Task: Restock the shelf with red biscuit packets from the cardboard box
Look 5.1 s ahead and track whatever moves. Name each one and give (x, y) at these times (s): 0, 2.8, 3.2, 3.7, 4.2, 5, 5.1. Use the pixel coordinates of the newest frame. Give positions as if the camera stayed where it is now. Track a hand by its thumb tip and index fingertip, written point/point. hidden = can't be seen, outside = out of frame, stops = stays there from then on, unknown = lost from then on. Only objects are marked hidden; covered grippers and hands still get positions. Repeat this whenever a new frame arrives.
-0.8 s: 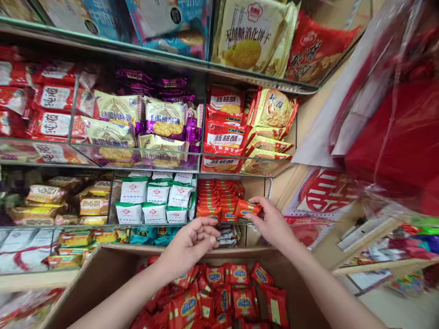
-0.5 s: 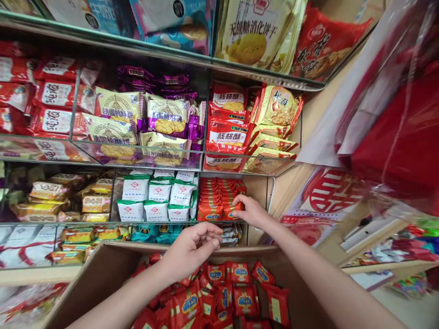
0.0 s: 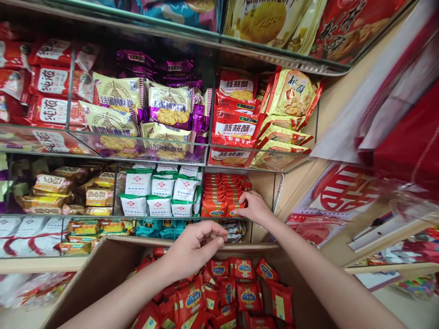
red biscuit packet: (261, 324) (261, 324) outside (248, 288) (232, 252) (229, 244) (227, 247)
left hand: (222, 240)/(226, 239) (222, 240)/(226, 241) (224, 241)/(227, 240) (229, 250)/(232, 235) (229, 251)/(228, 232) (226, 246)/(223, 215) (227, 247)/(222, 217)
right hand: (235, 212)/(239, 204) outside outside (261, 266)/(267, 271) (251, 249)/(248, 240) (237, 243)/(245, 241) (235, 242)/(240, 232)

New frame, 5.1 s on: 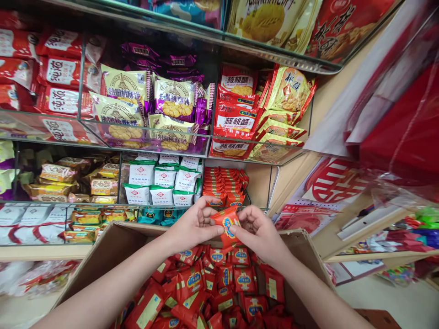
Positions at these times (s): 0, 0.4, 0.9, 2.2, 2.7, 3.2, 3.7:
red biscuit packet: (227, 226) (243, 191) (243, 199) (236, 198) stops
left hand: (226, 229)/(222, 204) (223, 224)/(223, 214) (223, 225)/(224, 218) (223, 225)/(224, 223) stops
right hand: (233, 225)/(238, 217) (245, 192)/(250, 186) (245, 201)/(243, 187) (239, 202)/(237, 189) (248, 238)/(244, 232) (245, 288)/(238, 253) (246, 267)/(244, 255)

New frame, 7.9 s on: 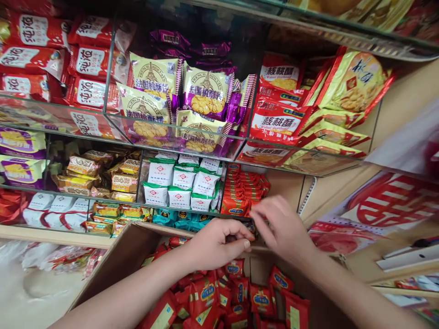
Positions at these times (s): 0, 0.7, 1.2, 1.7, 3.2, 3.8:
red biscuit packet: (239, 291) (246, 290) (258, 264) (264, 258) hidden hidden
left hand: (250, 244)/(254, 245) (255, 247)/(254, 247) (262, 271)/(264, 240) (261, 262)/(261, 240) (249, 246)/(256, 244) (251, 242)/(253, 238)
right hand: (254, 220)/(249, 220) (244, 298)/(243, 288) (280, 259)/(285, 273) (280, 266)/(272, 248) (233, 173)/(235, 165) (250, 188)/(244, 184)

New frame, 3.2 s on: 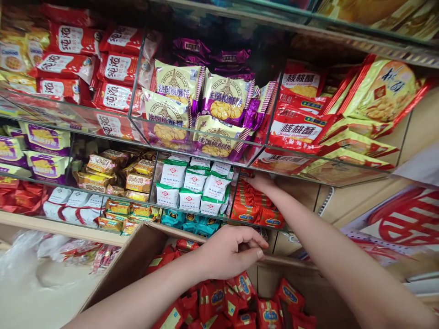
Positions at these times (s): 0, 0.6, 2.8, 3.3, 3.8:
right hand: (243, 177)/(245, 169) (262, 193)/(255, 189) (241, 170)/(242, 161) (241, 175)/(243, 163) (242, 175)/(243, 164)

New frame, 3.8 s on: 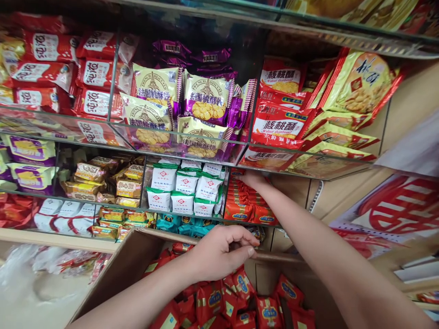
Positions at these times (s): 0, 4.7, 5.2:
left hand: (255, 250)/(259, 249) (272, 205)/(266, 199) (272, 206)/(269, 201)

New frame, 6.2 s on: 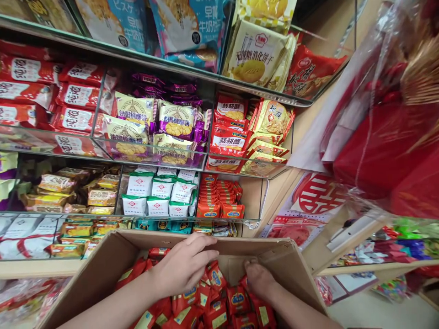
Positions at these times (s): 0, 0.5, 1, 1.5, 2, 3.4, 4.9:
red biscuit packet: (248, 274) (239, 257) (262, 224) hidden hidden hidden hidden
red biscuit packet: (237, 299) (237, 299) (237, 299) (237, 299) (237, 299) (232, 261) hidden
left hand: (201, 264)/(217, 257) (228, 277)/(230, 250) (218, 231)/(225, 221) (209, 220)/(213, 221) (209, 220)/(213, 222) (215, 238)/(220, 231) (211, 245)/(213, 243)
right hand: (250, 289)/(245, 272) (248, 259)/(255, 262) (258, 233)/(261, 219) (238, 196)/(240, 195) (235, 196)/(238, 193) (233, 254)/(235, 251) (235, 196)/(238, 196)

